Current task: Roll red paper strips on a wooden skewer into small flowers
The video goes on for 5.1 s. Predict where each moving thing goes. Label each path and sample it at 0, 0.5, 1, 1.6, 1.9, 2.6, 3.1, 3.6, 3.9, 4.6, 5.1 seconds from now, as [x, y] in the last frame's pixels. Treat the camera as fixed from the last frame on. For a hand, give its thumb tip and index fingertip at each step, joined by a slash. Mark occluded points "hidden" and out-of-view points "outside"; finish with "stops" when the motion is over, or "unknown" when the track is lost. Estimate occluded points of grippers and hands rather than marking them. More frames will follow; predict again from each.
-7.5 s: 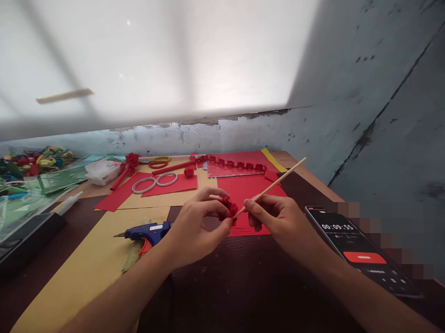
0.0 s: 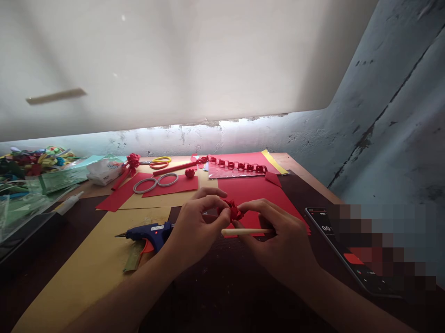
wooden skewer: [247, 232] [263, 211] [287, 191] [279, 195] [279, 194] [279, 194] [272, 188] [258, 174] [253, 170] [255, 173] [251, 172]
left hand: [232, 208]/[234, 214] [230, 212]/[232, 216] [231, 216]/[236, 220] [235, 217]/[241, 227] [235, 218]/[240, 225] [235, 220]/[239, 229] [234, 218]/[237, 228] [232, 211]/[236, 217] stops
right hand: [239, 220]/[240, 212] [252, 212]/[250, 218] [270, 182]/[259, 203] [257, 190]/[252, 206] [256, 191]/[251, 208] [255, 193]/[250, 210] [256, 193]/[249, 204] [232, 217]/[237, 214] [235, 220]/[238, 216] stops

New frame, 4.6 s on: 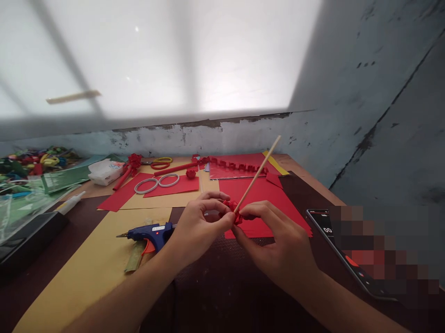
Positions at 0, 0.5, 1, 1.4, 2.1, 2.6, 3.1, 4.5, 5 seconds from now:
wooden skewer: [257, 174] [253, 173] [267, 179] [269, 183] [277, 190] [276, 189] [276, 190] [256, 170] [263, 174]
right hand: [239, 222]/[241, 220] [239, 222]/[242, 219] [249, 205]/[245, 212] [250, 201]/[249, 212] [244, 205]/[247, 222] [244, 205]/[249, 225] [245, 203]/[249, 223] [237, 221]/[241, 216] [237, 221]/[242, 218]

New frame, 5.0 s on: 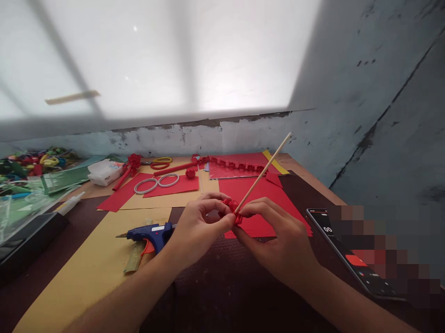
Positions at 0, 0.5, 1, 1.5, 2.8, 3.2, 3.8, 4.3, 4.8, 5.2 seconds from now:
wooden skewer: [263, 173] [260, 173] [253, 171] [248, 171] [283, 179] [250, 186] [256, 181] [257, 180] [257, 180] [262, 178]
left hand: [235, 214]/[234, 220] [236, 214]/[237, 222] [236, 214]/[237, 222] [237, 212]/[237, 221] [237, 223]/[242, 222] [239, 218]/[240, 221] [237, 218]/[240, 216] [239, 224]/[241, 222] [237, 215]/[239, 216] [238, 213]/[240, 217]
right hand: [237, 221]/[242, 217] [239, 221]/[243, 220] [238, 221]/[243, 220] [238, 221]/[242, 220] [271, 198]/[269, 204] [239, 223]/[241, 214] [241, 215]/[244, 209] [241, 214]/[241, 209] [243, 214]/[240, 209] [244, 213]/[244, 206]

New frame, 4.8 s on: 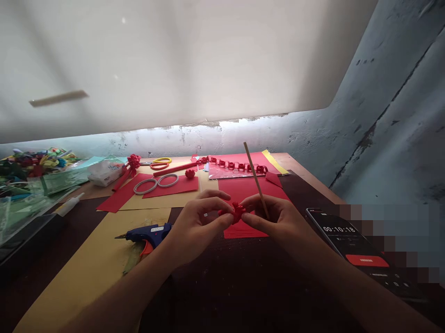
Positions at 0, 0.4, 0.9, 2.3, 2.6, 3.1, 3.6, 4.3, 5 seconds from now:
wooden skewer: [256, 179] [260, 177] [257, 181] [247, 187] [246, 188] [243, 188] [244, 187] [247, 188] [258, 181]
left hand: [236, 215]/[238, 216] [236, 213]/[239, 217] [236, 213]/[239, 218] [237, 212]/[241, 220] [237, 212]/[241, 218] [237, 213]/[241, 218] [240, 218]/[241, 221] [239, 216]/[240, 218] [240, 221]/[234, 200]
right hand: [241, 214]/[238, 209] [242, 213]/[243, 206] [242, 214]/[243, 207] [245, 219]/[246, 217] [244, 218]/[243, 211] [245, 219]/[242, 210] [242, 217]/[247, 210] [243, 217]/[247, 212] [248, 211]/[249, 203]

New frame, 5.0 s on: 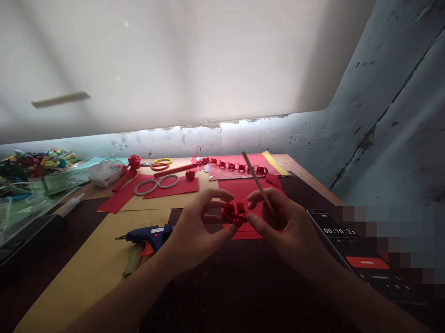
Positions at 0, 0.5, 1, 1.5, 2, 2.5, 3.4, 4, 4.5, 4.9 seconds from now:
wooden skewer: [258, 183] [247, 181] [247, 186] [248, 183] [250, 183] [257, 179] [255, 184] [257, 183] stops
red paper flower: [235, 215] [282, 314] [280, 302] [278, 293] [282, 291] [244, 205] [241, 209] [241, 209] [242, 207] [239, 204]
left hand: [240, 223]/[234, 202] [233, 217]/[232, 206] outside/[320, 298] [279, 320]/[292, 270] [286, 318]/[294, 265] [239, 217]/[253, 191] [238, 220]/[245, 216] [236, 213]/[244, 205] [239, 215]/[244, 198] [235, 211]/[239, 197]
right hand: [248, 212]/[249, 205] [246, 209]/[244, 206] [254, 204]/[247, 205] [260, 199]/[249, 203] [261, 200]/[252, 201] [255, 196]/[250, 208] [244, 207]/[236, 201] [244, 206]/[237, 203] [245, 204]/[238, 200] [244, 206]/[238, 194]

